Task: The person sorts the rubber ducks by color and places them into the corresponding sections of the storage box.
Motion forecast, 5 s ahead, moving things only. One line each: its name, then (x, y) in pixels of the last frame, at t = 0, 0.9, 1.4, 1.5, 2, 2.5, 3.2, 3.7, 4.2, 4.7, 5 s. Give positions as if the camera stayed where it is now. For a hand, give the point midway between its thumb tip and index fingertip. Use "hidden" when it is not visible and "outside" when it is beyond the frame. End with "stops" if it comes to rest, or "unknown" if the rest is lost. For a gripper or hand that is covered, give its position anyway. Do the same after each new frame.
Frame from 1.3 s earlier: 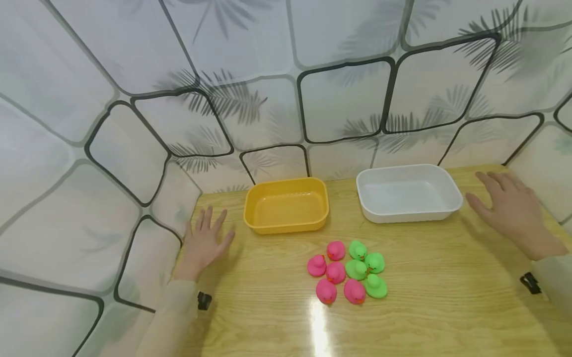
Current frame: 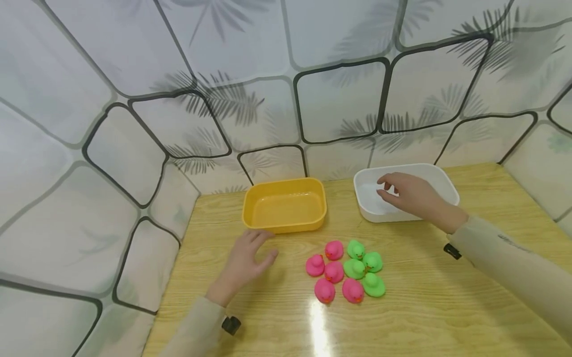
pink rubber duck: (315, 265) (315, 265) (315, 265) (315, 265) (317, 265) (317, 266) (314, 264) (302, 252) (292, 235) (281, 220) (277, 215)
left hand: (276, 244) (304, 256) (314, 259) (315, 259) (319, 260) (321, 261) (317, 259) (304, 248) (294, 232) (283, 217) (278, 212)
right hand: (379, 190) (352, 193) (341, 198) (338, 199) (326, 200) stops

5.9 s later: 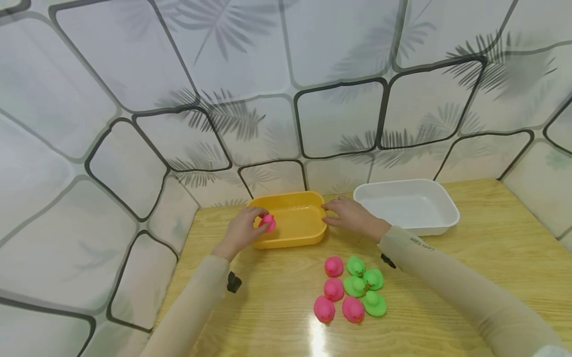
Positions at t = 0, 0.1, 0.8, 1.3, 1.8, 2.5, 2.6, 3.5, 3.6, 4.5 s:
left hand: (269, 220) (268, 220) (266, 214) (266, 213) (266, 213) (265, 215) (266, 217) (295, 253) (299, 259) (324, 306)

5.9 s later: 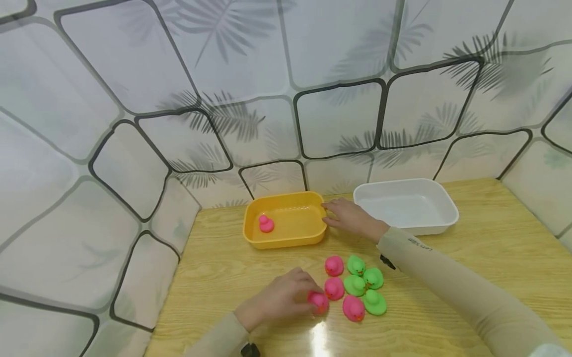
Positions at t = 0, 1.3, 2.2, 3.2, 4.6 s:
pink rubber duck: (318, 302) (289, 241) (281, 218) (278, 211) (288, 220)
left hand: (322, 301) (290, 241) (281, 216) (281, 208) (284, 224)

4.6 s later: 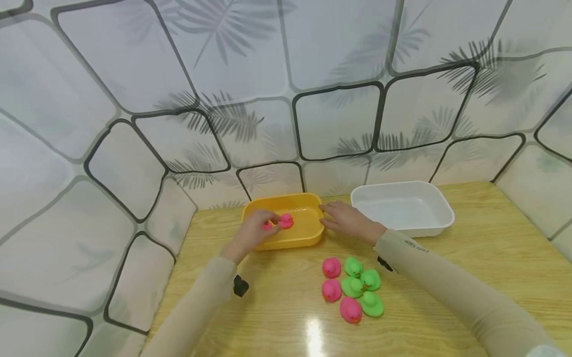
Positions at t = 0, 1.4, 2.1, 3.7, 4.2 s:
pink rubber duck: (332, 291) (332, 291) (332, 292) (320, 292) (305, 279)
left hand: (282, 225) (327, 279) (332, 288) (321, 292) (306, 276)

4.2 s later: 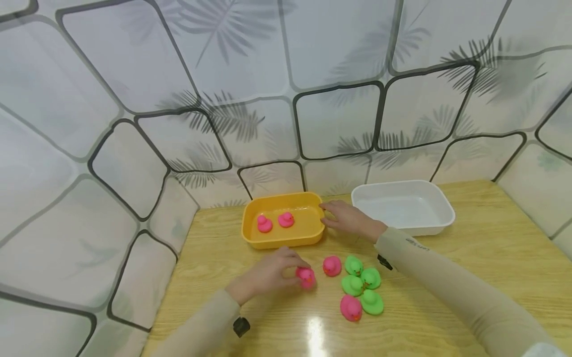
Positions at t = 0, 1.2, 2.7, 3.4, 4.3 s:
pink rubber duck: (306, 278) (274, 225) (273, 227) (277, 232) (277, 232)
left hand: (306, 274) (274, 223) (273, 224) (273, 228) (299, 258)

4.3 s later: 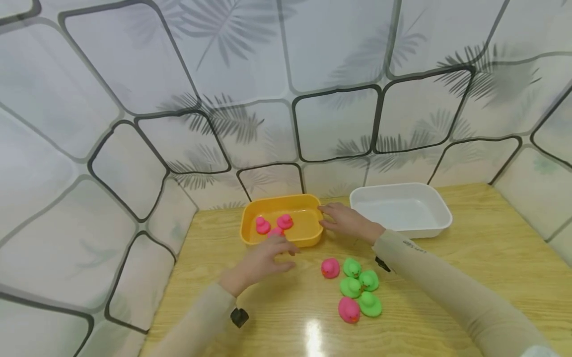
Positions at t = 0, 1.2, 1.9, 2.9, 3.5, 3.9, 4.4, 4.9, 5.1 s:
pink rubber duck: (349, 309) (349, 309) (349, 311) (337, 313) (320, 292) (307, 274) (290, 245) (280, 228) (275, 222)
left hand: (298, 259) (348, 308) (353, 312) (341, 312) (323, 291) (311, 272) (292, 244) (282, 227) (277, 220)

